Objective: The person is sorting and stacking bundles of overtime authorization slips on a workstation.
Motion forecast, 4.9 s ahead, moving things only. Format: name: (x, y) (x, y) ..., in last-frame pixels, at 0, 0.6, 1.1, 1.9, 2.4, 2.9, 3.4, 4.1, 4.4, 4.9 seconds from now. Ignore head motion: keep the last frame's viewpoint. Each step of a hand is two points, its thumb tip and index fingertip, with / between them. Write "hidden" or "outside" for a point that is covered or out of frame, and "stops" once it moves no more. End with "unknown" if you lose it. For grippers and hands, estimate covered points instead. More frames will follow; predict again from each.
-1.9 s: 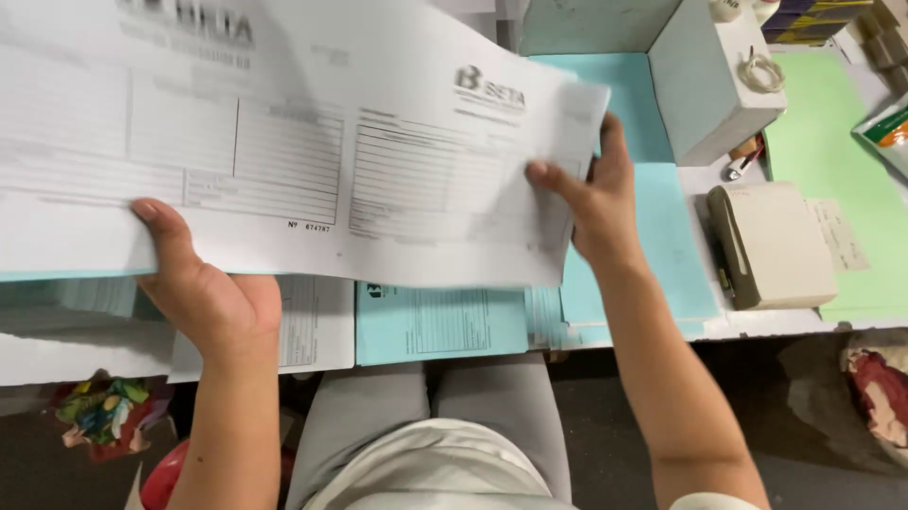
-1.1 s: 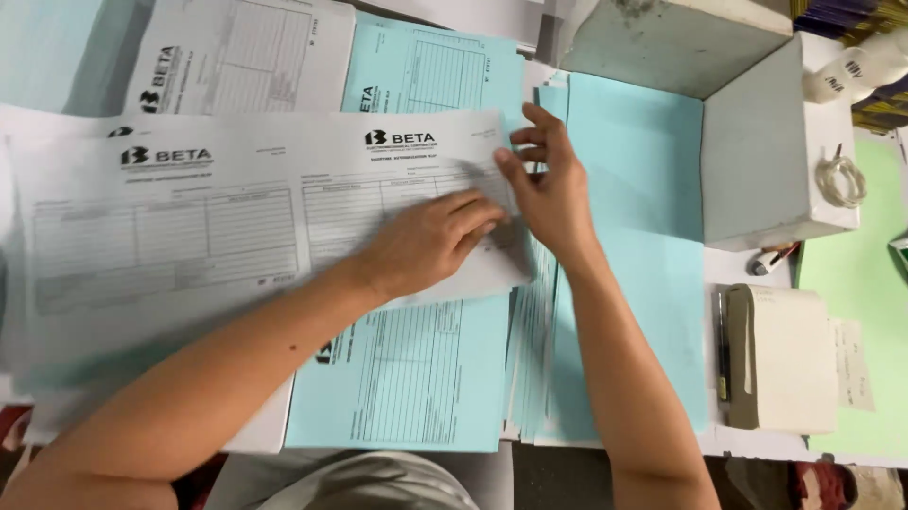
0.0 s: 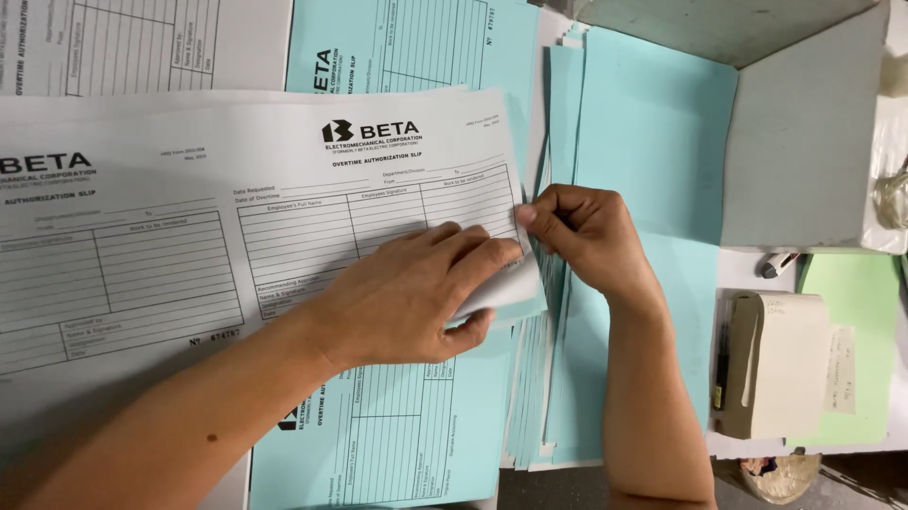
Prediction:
left hand: (484, 317)/(506, 253) (470, 308)/(501, 276) (488, 353)/(496, 269) (483, 327)/(450, 310) (473, 304)/(505, 275) (471, 333)/(480, 286) (483, 355)/(493, 285) (477, 369)/(491, 284) (478, 364)/(490, 285) (489, 353)/(486, 286)
right hand: (524, 208)/(531, 232) (526, 238)/(538, 253) (529, 286)/(529, 259) (520, 280)/(534, 268) (520, 284)/(533, 272) (522, 263)/(539, 279) (527, 252)/(546, 277) (517, 300)/(540, 290) (524, 298)/(526, 285) (518, 297)/(524, 283)

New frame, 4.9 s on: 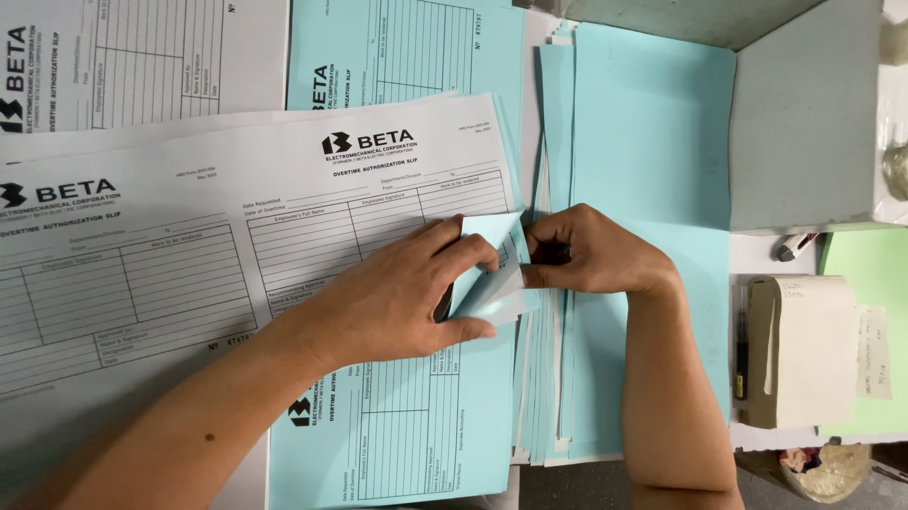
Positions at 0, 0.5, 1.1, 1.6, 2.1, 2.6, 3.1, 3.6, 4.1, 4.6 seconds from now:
left hand: (490, 339)/(486, 275) (477, 317)/(478, 265) (485, 348)/(495, 273) (466, 288)/(500, 229) (481, 347)/(487, 277) (475, 312)/(480, 273) (483, 320)/(487, 258) (481, 324)/(488, 283) (485, 353)/(483, 280) (469, 310)/(481, 261)
right hand: (521, 286)/(528, 271) (515, 290)/(533, 278) (523, 273)/(535, 278) (519, 280)/(546, 278) (520, 253)/(544, 283) (545, 270)/(533, 272) (527, 272)/(530, 266) (517, 255)/(537, 271) (524, 287)/(518, 271) (514, 292)/(533, 276)

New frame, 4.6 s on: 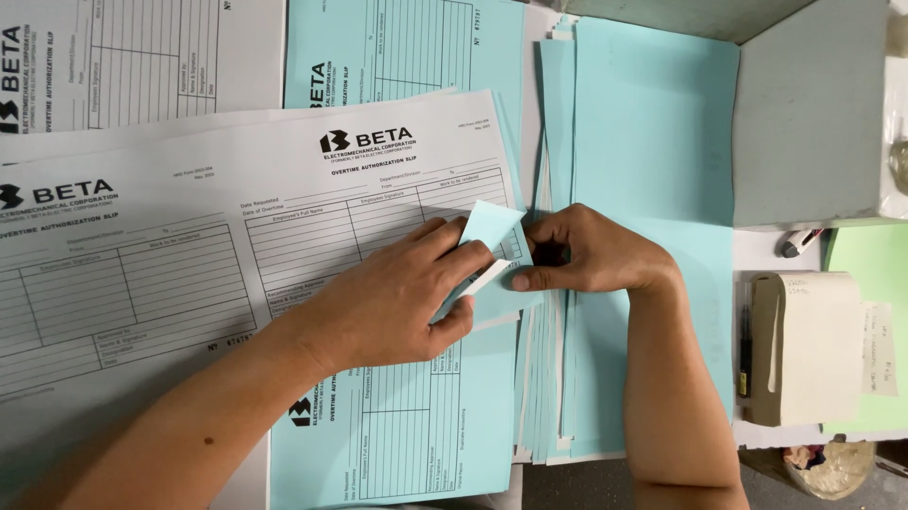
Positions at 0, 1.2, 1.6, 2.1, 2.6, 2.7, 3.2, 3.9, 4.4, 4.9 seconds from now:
left hand: (469, 309)/(481, 261) (466, 321)/(474, 280) (483, 336)/(479, 274) (463, 285)/(522, 219) (485, 351)/(494, 274) (482, 352)/(493, 276) (471, 316)/(486, 276) (477, 303)/(506, 275) (479, 328)/(489, 274) (476, 298)/(510, 233)
right hand: (515, 292)/(534, 275) (524, 284)/(540, 284) (532, 289)/(526, 268) (517, 280)/(539, 276) (519, 289)/(537, 281) (520, 292)/(533, 281) (518, 292)/(537, 282) (516, 265)/(539, 286) (513, 253)/(548, 288) (525, 255)/(536, 261)

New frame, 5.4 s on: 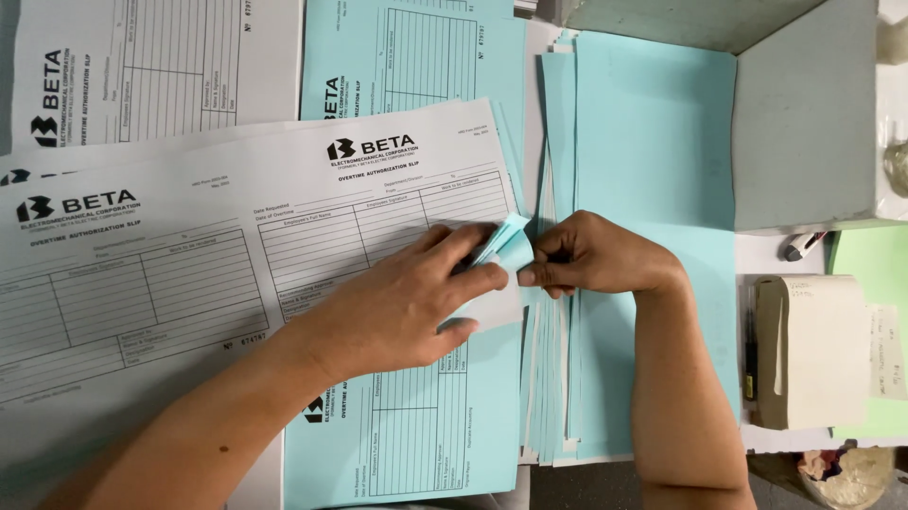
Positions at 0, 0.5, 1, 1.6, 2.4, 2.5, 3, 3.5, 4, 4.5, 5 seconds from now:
left hand: (470, 327)/(502, 284) (467, 311)/(529, 284) (476, 323)/(519, 271) (485, 358)/(514, 275) (475, 310)/(500, 263) (480, 324)/(500, 260) (471, 326)/(496, 259) (481, 337)/(498, 250) (458, 287)/(509, 248) (479, 328)/(504, 246) (482, 339)/(505, 252)
right hand: (530, 282)/(549, 289) (535, 277)/(540, 290) (531, 292)/(564, 267) (540, 255)/(542, 281) (533, 288)/(541, 287) (533, 288)/(543, 288) (533, 290)/(542, 287) (542, 271)/(536, 270) (534, 297)/(534, 296) (527, 295)/(551, 286) (525, 271)/(553, 289)

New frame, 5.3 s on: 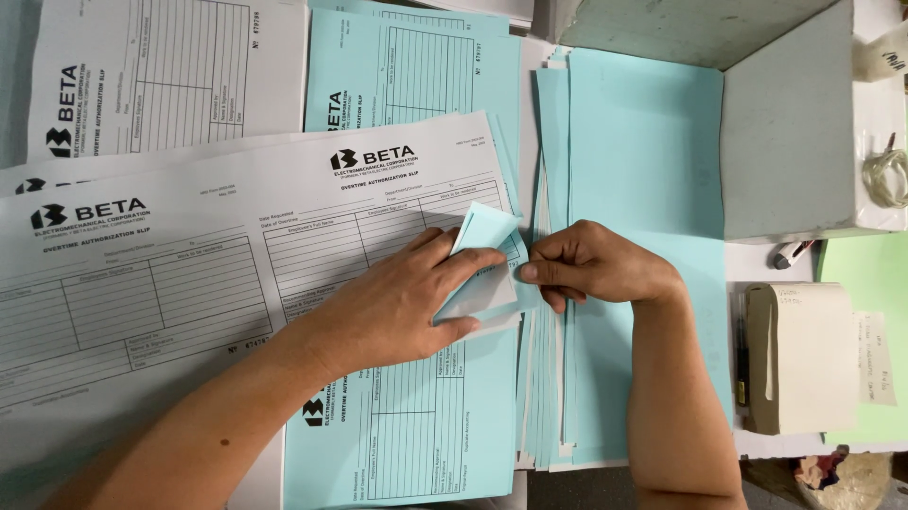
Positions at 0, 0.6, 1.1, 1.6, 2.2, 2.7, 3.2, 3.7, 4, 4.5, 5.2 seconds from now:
left hand: (475, 340)/(500, 259) (474, 299)/(492, 249) (484, 317)/(491, 249) (473, 336)/(497, 251) (468, 304)/(494, 293) (464, 300)/(477, 278) (457, 300)/(465, 294) (462, 304)/(509, 279) (467, 303)/(526, 281) (468, 301)/(522, 298) (466, 301)/(526, 255)
right hand: (522, 273)/(548, 296) (522, 270)/(545, 293) (519, 275)/(551, 291) (520, 271)/(548, 288) (520, 298)/(545, 292) (522, 300)/(544, 295) (523, 294)/(540, 296) (522, 287)/(529, 290) (524, 286)/(538, 288) (535, 278)/(547, 280) (527, 285)/(545, 287)

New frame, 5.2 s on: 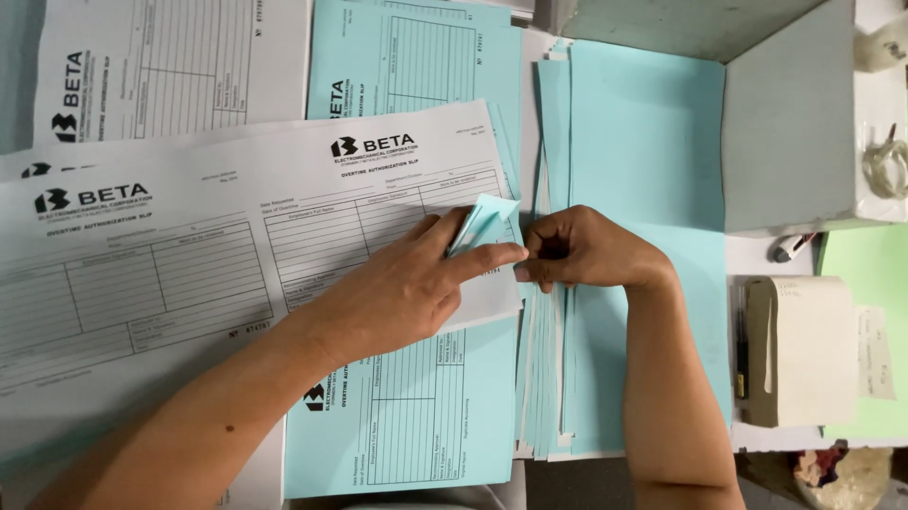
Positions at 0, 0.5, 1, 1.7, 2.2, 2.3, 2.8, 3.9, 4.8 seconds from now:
bundle of white and blue overtime slips: (264, 259) (263, 267) (258, 276) (274, 282) (257, 292) (248, 296) (247, 278) (263, 261) (267, 268)
left hand: (458, 291)/(518, 246) (454, 297)/(515, 222) (451, 292)/(506, 213) (458, 298)/(526, 236) (455, 296)/(495, 283) (453, 284)/(470, 279) (445, 315)/(470, 253) (430, 278)/(452, 205) (445, 332)/(464, 261)
right hand: (520, 278)/(538, 280) (538, 297)/(543, 280) (512, 308)/(505, 291) (498, 317)/(531, 296) (512, 305)/(528, 279) (514, 293)/(525, 263) (549, 257)/(556, 240) (514, 291)/(526, 294) (531, 286)/(522, 311)

